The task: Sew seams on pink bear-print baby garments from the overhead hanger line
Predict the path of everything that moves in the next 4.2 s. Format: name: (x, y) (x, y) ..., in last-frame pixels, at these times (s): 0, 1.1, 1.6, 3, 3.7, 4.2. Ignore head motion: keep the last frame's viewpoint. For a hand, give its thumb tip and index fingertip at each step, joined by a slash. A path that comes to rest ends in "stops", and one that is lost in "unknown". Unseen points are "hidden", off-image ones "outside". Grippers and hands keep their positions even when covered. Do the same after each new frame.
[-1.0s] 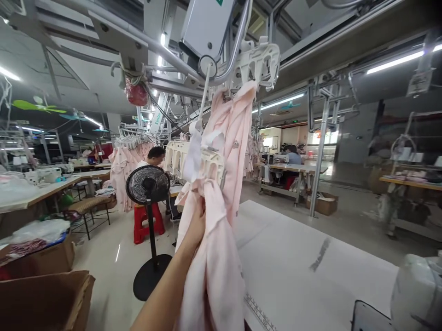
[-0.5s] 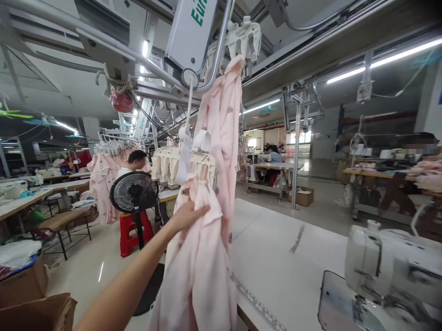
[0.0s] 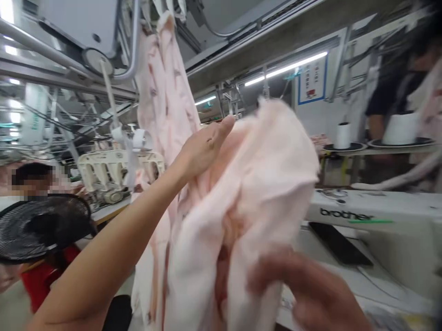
pink bear-print baby garment: (238, 221) (284, 310) (281, 313) (271, 295) (274, 292) (275, 292)
left hand: (226, 126)/(223, 139) (282, 268)/(289, 275) (273, 280)/(279, 275) (273, 245)/(275, 247) (272, 237)/(273, 241) (270, 235)/(273, 239)
right hand: (282, 249)/(258, 224) (302, 273)/(292, 268) (279, 265)/(284, 279) (278, 246)/(285, 257) (284, 242)/(286, 247) (287, 243)/(286, 246)

